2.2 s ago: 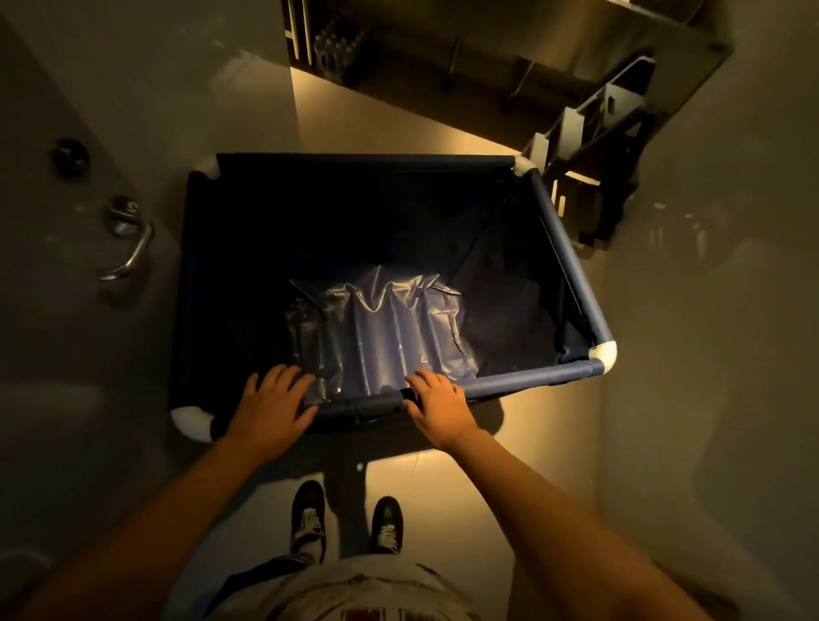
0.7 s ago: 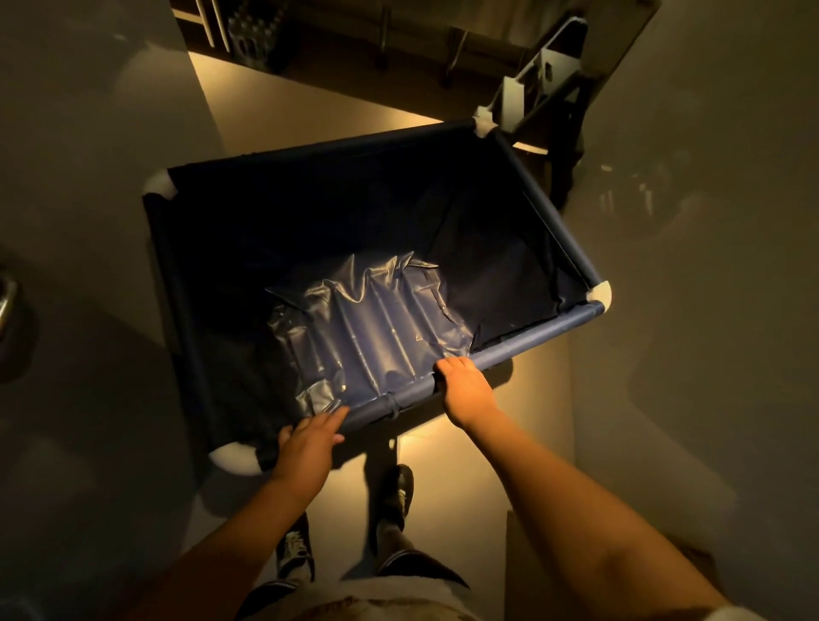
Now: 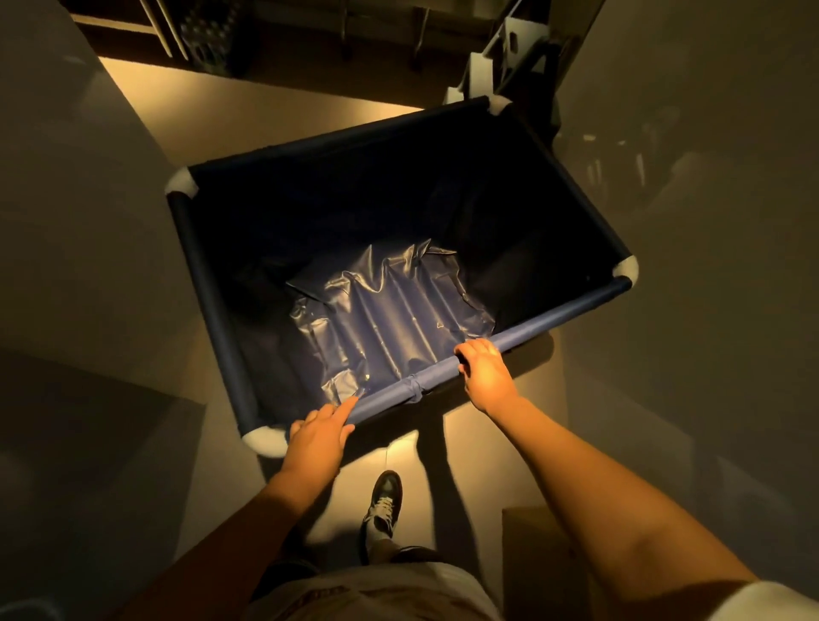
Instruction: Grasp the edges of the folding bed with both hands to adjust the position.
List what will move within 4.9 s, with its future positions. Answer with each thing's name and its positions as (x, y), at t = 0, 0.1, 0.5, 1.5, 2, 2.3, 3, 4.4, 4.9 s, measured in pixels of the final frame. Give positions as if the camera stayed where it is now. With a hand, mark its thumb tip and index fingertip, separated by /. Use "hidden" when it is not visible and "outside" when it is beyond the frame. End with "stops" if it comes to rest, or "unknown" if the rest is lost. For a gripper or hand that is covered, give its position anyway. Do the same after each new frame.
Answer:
navy fabric folding cart with white corners: (384, 256) (395, 251) (415, 238) (381, 238) (389, 235) (405, 243) (400, 222) (420, 178) (418, 171)
left hand: (350, 421)/(351, 391) (353, 420)/(353, 392) (360, 419)/(362, 387) (255, 349)/(272, 328) (256, 353)/(270, 332) (257, 354)/(268, 332) (241, 304)/(258, 291) (291, 257)/(301, 249) (289, 235)/(294, 229)
right hand: (469, 361)/(461, 353) (480, 362)/(469, 351) (498, 364)/(483, 343) (349, 389)/(364, 380) (294, 382)/(317, 370) (293, 387)/(308, 381) (260, 357)/(281, 366) (340, 334)/(354, 336) (355, 321)/(363, 332)

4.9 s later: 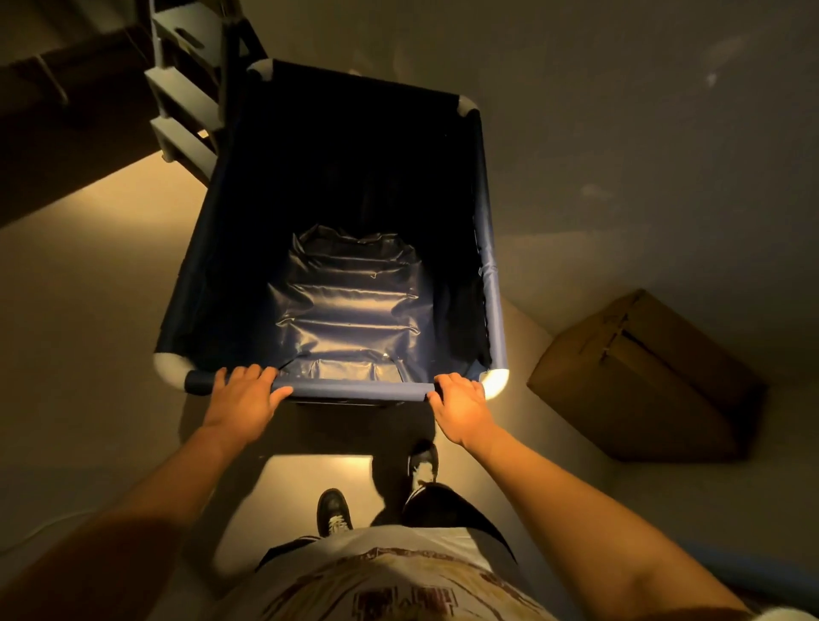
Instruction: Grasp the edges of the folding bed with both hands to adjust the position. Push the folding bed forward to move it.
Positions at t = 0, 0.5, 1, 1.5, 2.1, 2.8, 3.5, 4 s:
navy fabric folding cart with white corners: (346, 230) (353, 226) (344, 214) (326, 194) (301, 210) (257, 208) (223, 166) (211, 138)
left hand: (286, 387)/(273, 377) (287, 385)/(271, 380) (291, 386)/(276, 377) (323, 359)/(303, 364) (353, 386)/(338, 379) (354, 364)/(336, 367) (312, 301)/(286, 330) (293, 281)/(272, 300)
right hand: (433, 387)/(437, 387) (420, 378)/(419, 385) (427, 354)/(429, 366) (433, 315)/(438, 330) (437, 311)/(446, 307) (421, 291)/(424, 291) (385, 247)/(389, 242) (364, 216)/(370, 214)

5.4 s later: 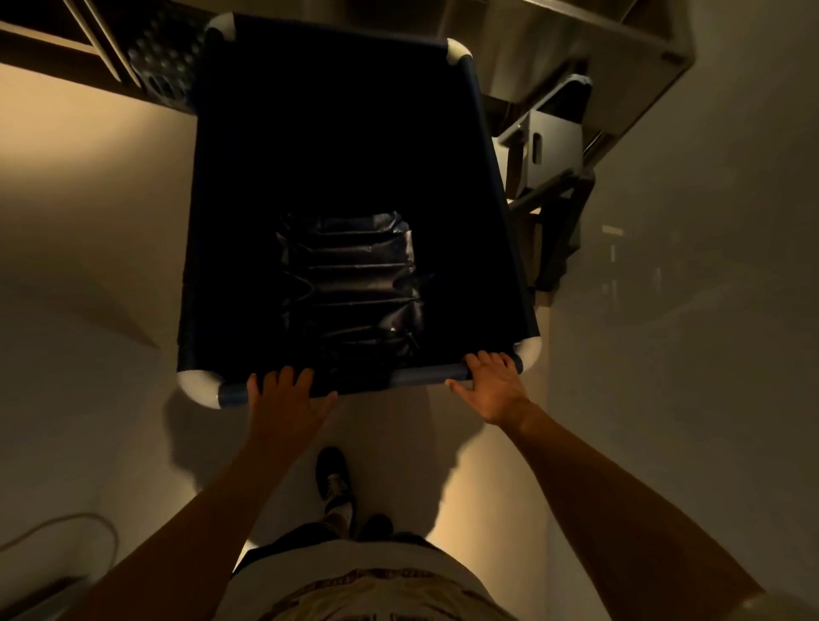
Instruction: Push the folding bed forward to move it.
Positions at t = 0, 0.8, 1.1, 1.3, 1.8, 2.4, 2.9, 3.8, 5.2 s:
navy fabric folding cart with white corners: (348, 211) (349, 143) (352, 124) (353, 117) (337, 96) (301, 76) (281, 70) (262, 51) (134, 8)
left hand: (331, 395)/(305, 384) (334, 313)/(308, 304) (333, 289)/(305, 281) (334, 279)/(308, 269) (335, 255)/(310, 249) (341, 232)/(316, 236) (346, 219)/(323, 229) (348, 194)/(324, 204) (275, 140)/(250, 157)
right hand: (451, 377)/(467, 358) (442, 297)/(455, 286) (440, 272)/(451, 264) (439, 259)/(449, 254) (436, 228)/(444, 223) (430, 198)/(432, 186) (428, 179)/(425, 169) (411, 134)/(405, 128) (319, 68)/(314, 60)

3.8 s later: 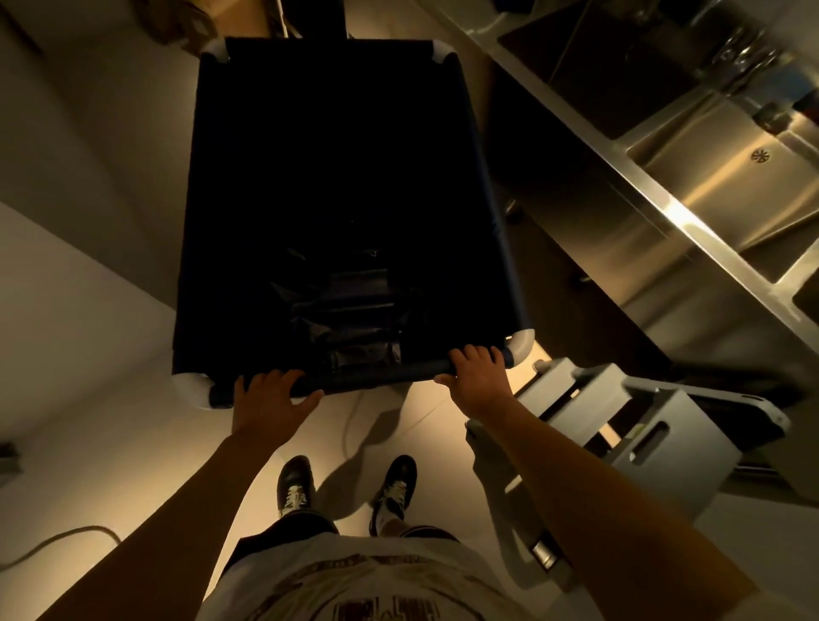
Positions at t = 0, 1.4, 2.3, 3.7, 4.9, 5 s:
navy fabric folding cart with white corners: (339, 215) (280, 123) (265, 53) outside outside outside
left hand: (318, 390)/(300, 375) (312, 285)/(286, 282) (284, 201)/(271, 197) (258, 116)/(244, 125) (176, 53)/(183, 75) (172, 49)/(178, 68)
right hand: (439, 371)/(449, 354) (411, 242)/(419, 228) (378, 162)/(385, 159) (331, 70)/(335, 68) (281, 18)/(280, 16) (276, 14)/(276, 13)

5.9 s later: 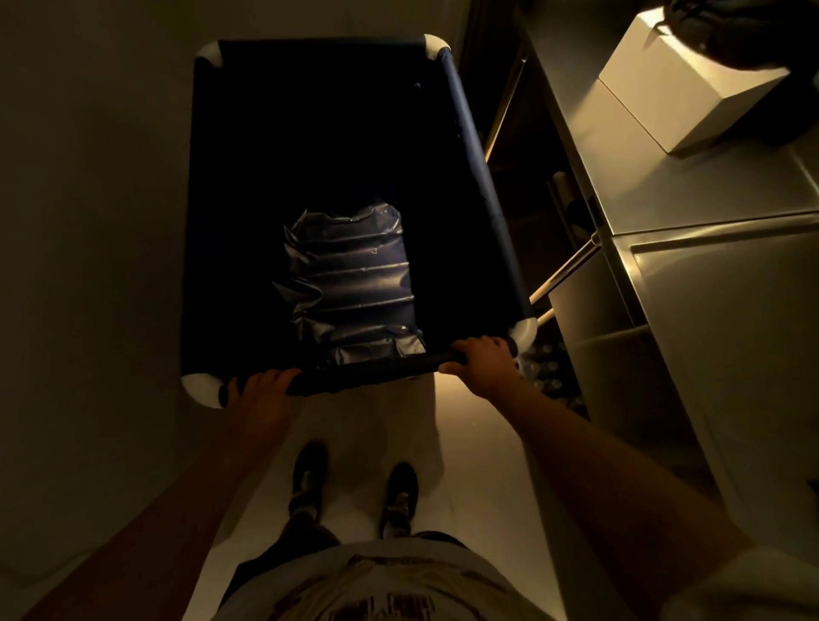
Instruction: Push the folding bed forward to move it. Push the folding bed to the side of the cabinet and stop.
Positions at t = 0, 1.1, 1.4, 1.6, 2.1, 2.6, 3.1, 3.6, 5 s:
navy fabric folding cart with white corners: (339, 215) (356, 196) (346, 211) (344, 229) (341, 283) (321, 334) (284, 395) (254, 462) (209, 510)
left hand: (298, 394)/(296, 370) (266, 338)/(266, 324) (257, 358)/(259, 342) (249, 372)/(252, 355) (224, 416)/(228, 395) (193, 475)/(200, 447) (159, 547)/(171, 513) outside/(136, 583) outside
right hand: (441, 361)/(450, 351) (394, 366)/(413, 364) (388, 387)/(407, 383) (382, 407)/(403, 401) (361, 466)/(382, 461) (340, 528)/(365, 516) (309, 609)/(338, 586) outside outside

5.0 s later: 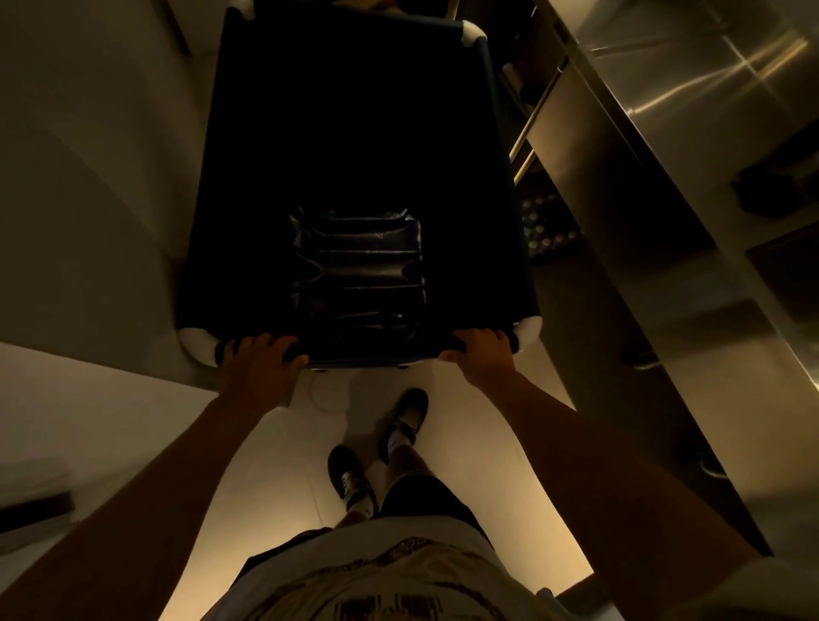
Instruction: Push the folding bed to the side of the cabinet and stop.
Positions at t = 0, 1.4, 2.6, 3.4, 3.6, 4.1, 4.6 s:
navy fabric folding cart with white corners: (358, 190) (323, 139) (273, 40) outside outside outside outside
left hand: (301, 360)/(289, 344) (318, 325)/(300, 321) (276, 199)/(263, 198) (257, 138)/(243, 139) (249, 121)/(236, 122) (244, 92)/(225, 94) (235, 73)/(218, 77)
right hand: (441, 351)/(450, 336) (446, 274)/(445, 260) (394, 167)/(395, 158) (367, 109)/(370, 104) (359, 94)/(362, 91) (347, 67)/(353, 73) (360, 48)/(357, 49)

